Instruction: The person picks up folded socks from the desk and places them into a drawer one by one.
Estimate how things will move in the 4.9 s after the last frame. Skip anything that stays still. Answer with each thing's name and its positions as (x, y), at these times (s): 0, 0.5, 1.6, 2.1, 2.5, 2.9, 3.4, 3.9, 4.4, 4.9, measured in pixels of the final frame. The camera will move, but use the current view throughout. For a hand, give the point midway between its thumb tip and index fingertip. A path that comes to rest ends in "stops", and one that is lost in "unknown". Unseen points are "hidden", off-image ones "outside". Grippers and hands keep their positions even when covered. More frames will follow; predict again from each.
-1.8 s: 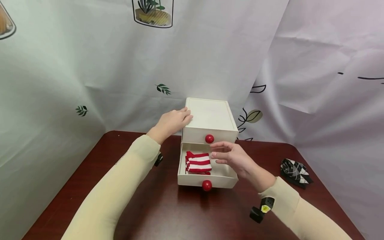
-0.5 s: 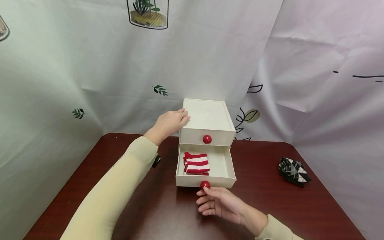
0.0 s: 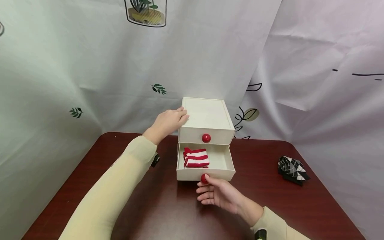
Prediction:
white drawer with red knob: (205, 174) (204, 163) (204, 149) stops
white drawer with red knob: hidden hidden (201, 161) (201, 161) (200, 161) (201, 161) (201, 168) (203, 179) (202, 188) (202, 188)
right hand: (199, 183) (199, 170) (196, 156) (195, 169) (194, 166) (194, 166) (195, 175) (197, 188) (196, 198) (211, 205)

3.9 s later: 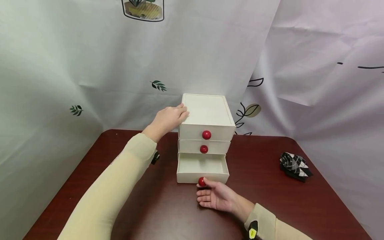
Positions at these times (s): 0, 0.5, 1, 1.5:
white drawer with red knob: (203, 177) (202, 185) stops
right hand: (198, 185) (196, 195) (211, 203) (245, 190)

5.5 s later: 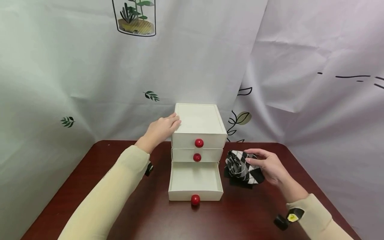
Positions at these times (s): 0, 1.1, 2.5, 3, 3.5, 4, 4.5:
white drawer with red knob: (196, 195) (196, 195) (196, 195) (196, 195) (195, 192) (196, 188) (196, 178)
black and white argyle socks: (243, 169) (187, 178) (186, 172) stops
right hand: (243, 157) (193, 168) (201, 168) (197, 188) (188, 206) (190, 195) (191, 182)

